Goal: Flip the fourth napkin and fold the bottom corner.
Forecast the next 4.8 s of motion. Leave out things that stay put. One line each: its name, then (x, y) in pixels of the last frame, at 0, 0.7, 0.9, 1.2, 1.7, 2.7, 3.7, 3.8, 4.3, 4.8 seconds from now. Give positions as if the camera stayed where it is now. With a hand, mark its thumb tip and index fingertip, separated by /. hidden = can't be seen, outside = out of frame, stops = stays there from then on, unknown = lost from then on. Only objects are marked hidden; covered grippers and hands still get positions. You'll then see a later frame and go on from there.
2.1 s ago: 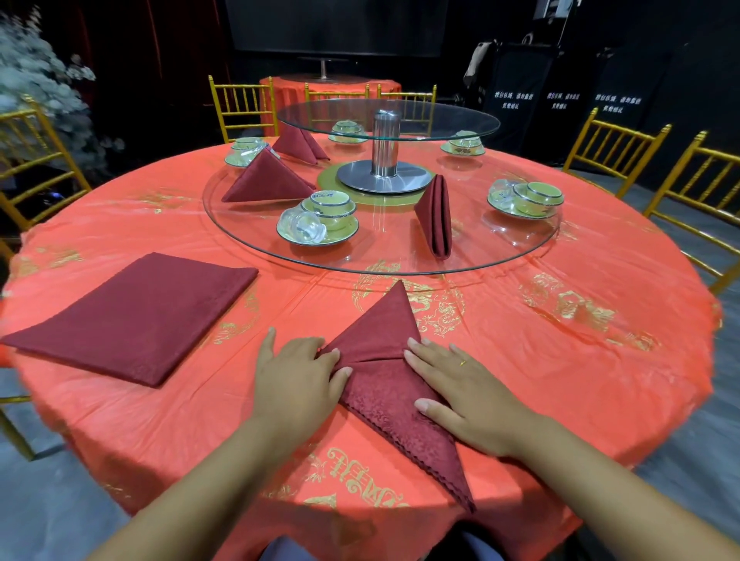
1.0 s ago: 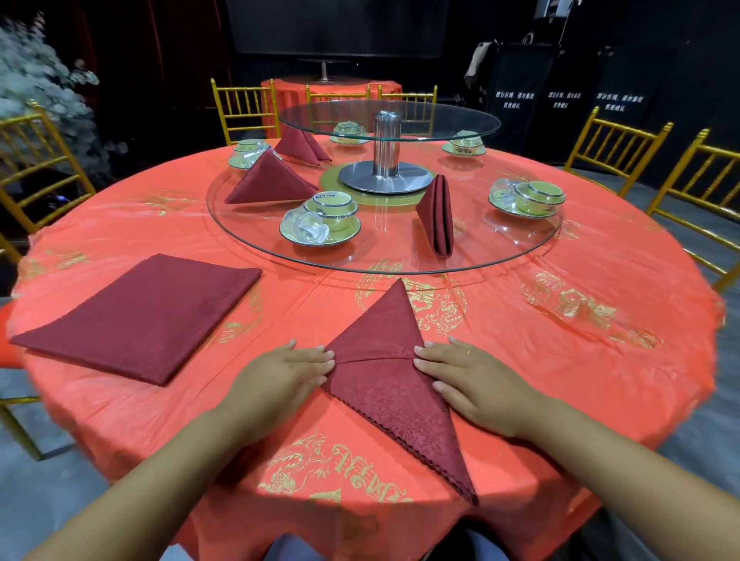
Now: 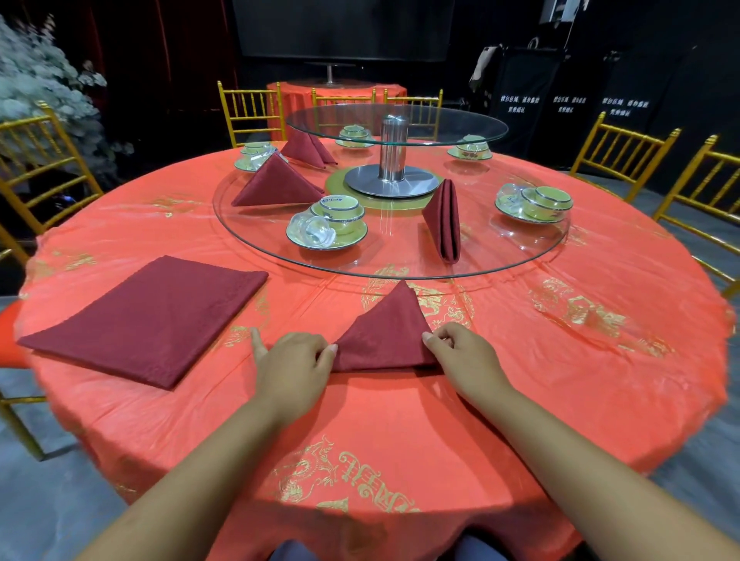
burgundy cloth napkin: (391, 340) (397, 353) (396, 353) (399, 349) (400, 351) (403, 351) (402, 358) (400, 360) (392, 355) (400, 348)
left hand: (329, 338)/(321, 363) (337, 353)/(327, 345) (351, 349)/(346, 326) (423, 372)/(415, 328) (412, 374)/(401, 333) (412, 375)/(402, 333) (397, 332)/(407, 309) (387, 343)/(400, 317) (353, 365)/(368, 337) (355, 366)/(368, 338)
right hand: (424, 334)/(432, 347) (424, 356)/(420, 339) (421, 357)/(420, 340) (422, 358)/(423, 339) (420, 366)/(407, 329) (416, 343)/(423, 308) (413, 344)/(421, 310) (413, 343)/(421, 310) (413, 343)/(421, 308) (364, 430)/(362, 362)

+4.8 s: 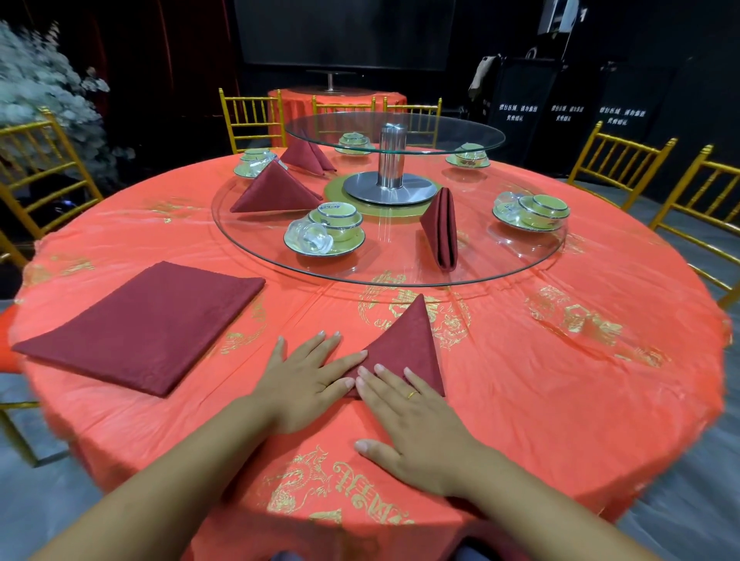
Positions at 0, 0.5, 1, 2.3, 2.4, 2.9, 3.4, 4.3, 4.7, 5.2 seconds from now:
left hand: (351, 375)/(365, 346) (350, 375)/(367, 349) (358, 361)/(370, 346) (393, 358)/(382, 356) (397, 356)/(387, 349) (405, 334)/(403, 332) (382, 354)/(385, 346) (344, 382)/(346, 376) (338, 383)/(343, 371) (371, 391)/(368, 361)
right hand: (359, 440)/(358, 371) (426, 424)/(412, 376) (428, 372)/(450, 375) (416, 328)/(409, 333) (416, 326)/(409, 331) (415, 328)/(404, 324) (421, 326)/(412, 325) stops

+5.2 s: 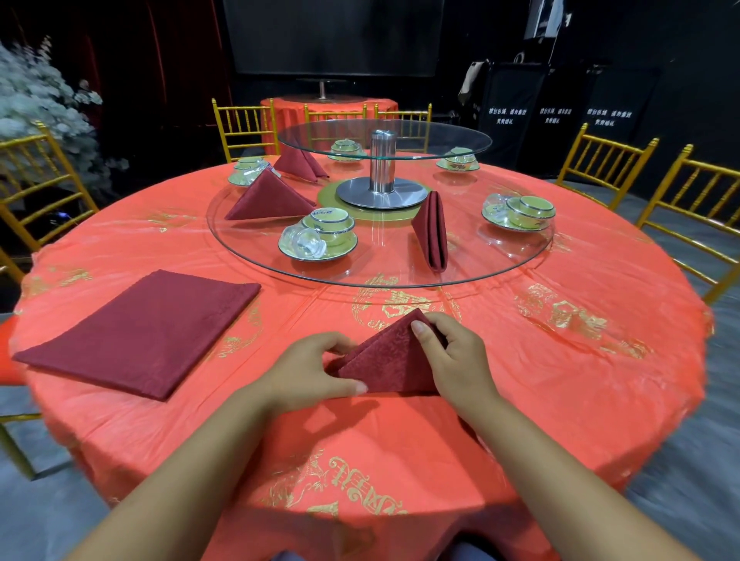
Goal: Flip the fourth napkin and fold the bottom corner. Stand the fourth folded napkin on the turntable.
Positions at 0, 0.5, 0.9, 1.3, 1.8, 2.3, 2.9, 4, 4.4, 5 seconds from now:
burgundy cloth napkin: (395, 360) (404, 360) (401, 358) (391, 355) (380, 352) (378, 342) (411, 312) (404, 313) stops
left hand: (365, 388)/(361, 359) (376, 366)/(370, 359) (371, 364)/(364, 360) (358, 360)/(351, 358) (346, 360)/(338, 357) (347, 346)/(340, 343) (384, 316)/(377, 312) (362, 289)/(363, 273) (334, 291)/(317, 268) (338, 297)/(323, 279)
right hand: (416, 323)/(408, 325) (419, 338)/(424, 341) (425, 348)/(430, 356) (434, 365)/(431, 363) (443, 376)/(435, 368) (448, 368)/(437, 362) (476, 340)/(460, 323) (435, 306)/(433, 314) (435, 306)/(437, 318) (434, 308)/(443, 323)

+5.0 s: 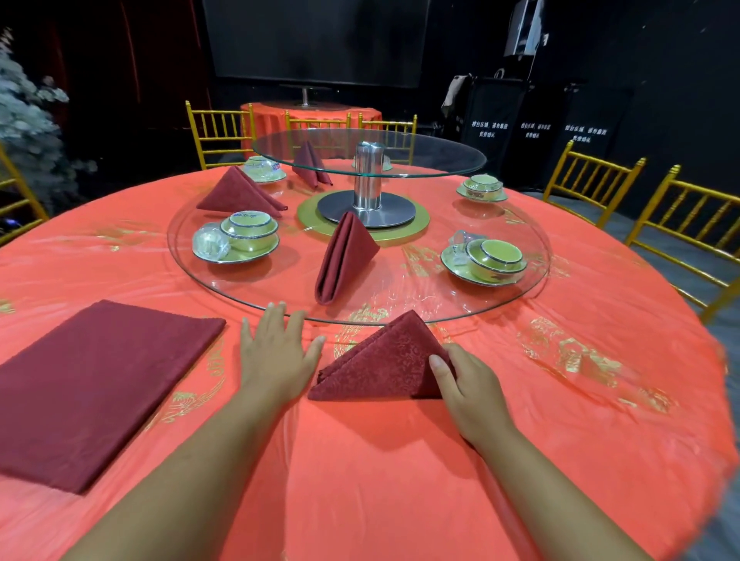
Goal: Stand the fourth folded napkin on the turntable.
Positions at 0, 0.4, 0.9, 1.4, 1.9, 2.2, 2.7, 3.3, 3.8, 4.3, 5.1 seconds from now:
burgundy cloth napkin: (393, 363) (393, 363) (404, 356) (405, 356) (408, 357) (418, 349) (471, 281) (434, 266) (424, 252) (410, 242) (411, 253)
left hand: (319, 336)/(301, 313) (318, 337)/(310, 310) (324, 335)/(318, 307) (333, 338)/(329, 307) (319, 330)/(292, 300) (316, 332)/(296, 304) (351, 354)/(349, 332) (332, 343)/(316, 323) (339, 351)/(329, 322) (335, 351)/(327, 322) (328, 350)/(323, 321)
right hand: (433, 356)/(444, 374) (436, 356)/(443, 372) (442, 351)/(446, 361) (437, 363)/(438, 355) (433, 364)/(433, 344) (441, 347)/(444, 355) (484, 282)/(481, 291) (440, 282)/(447, 280) (424, 266)/(436, 260) (406, 261)/(425, 248) (399, 406)/(405, 353)

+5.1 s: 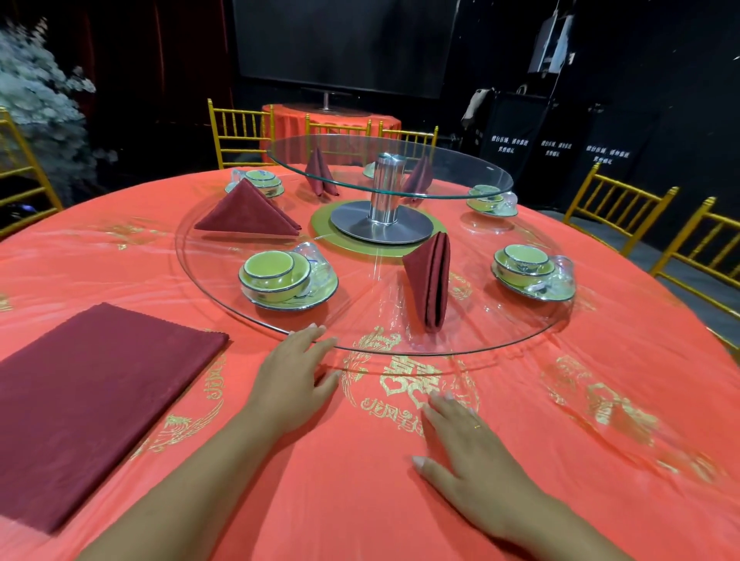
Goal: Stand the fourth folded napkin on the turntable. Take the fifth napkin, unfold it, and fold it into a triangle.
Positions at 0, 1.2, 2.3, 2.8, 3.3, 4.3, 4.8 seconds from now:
burgundy cloth napkin: (86, 397) (287, 448) (336, 423) (356, 444) (398, 473) (388, 491) (387, 505)
left hand: (334, 378)/(331, 345) (409, 440)/(387, 436) (278, 439)/(289, 407) (313, 468)/(297, 426) (330, 485)/(290, 450) (369, 415)/(364, 372) (366, 411)/(369, 405)
right hand: (410, 452)/(419, 389) (409, 407)/(424, 441) (327, 500)/(330, 509) (486, 451)/(475, 471) (529, 506)/(532, 469) (385, 488)/(392, 421) (395, 494)/(398, 433)

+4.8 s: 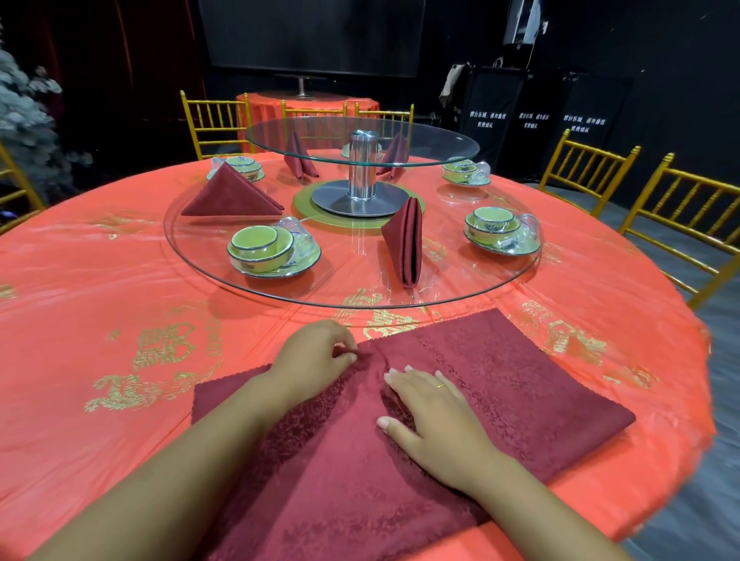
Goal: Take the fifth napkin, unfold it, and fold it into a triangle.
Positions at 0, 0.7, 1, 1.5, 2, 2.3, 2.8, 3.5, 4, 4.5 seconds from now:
burgundy cloth napkin: (376, 434) (379, 436) (369, 427) (355, 405) (365, 382) (363, 389) (378, 401) (381, 396) (378, 380) (374, 364)
left hand: (352, 354)/(354, 350) (369, 365)/(370, 328) (346, 357)/(346, 327) (296, 371)/(291, 328) (274, 368)/(260, 333) (309, 363)/(292, 331) (364, 397)/(352, 351) (384, 376)/(380, 334) (391, 372)/(385, 330) (410, 397)/(405, 348)
right hand: (378, 413)/(379, 368) (380, 365)/(380, 354) (402, 358)/(416, 353) (435, 382)/(442, 381) (481, 375)/(498, 366) (458, 369)/(475, 364) (472, 368)/(509, 375) (474, 354)/(494, 343) (460, 335)/(472, 331) (450, 319)/(467, 305)

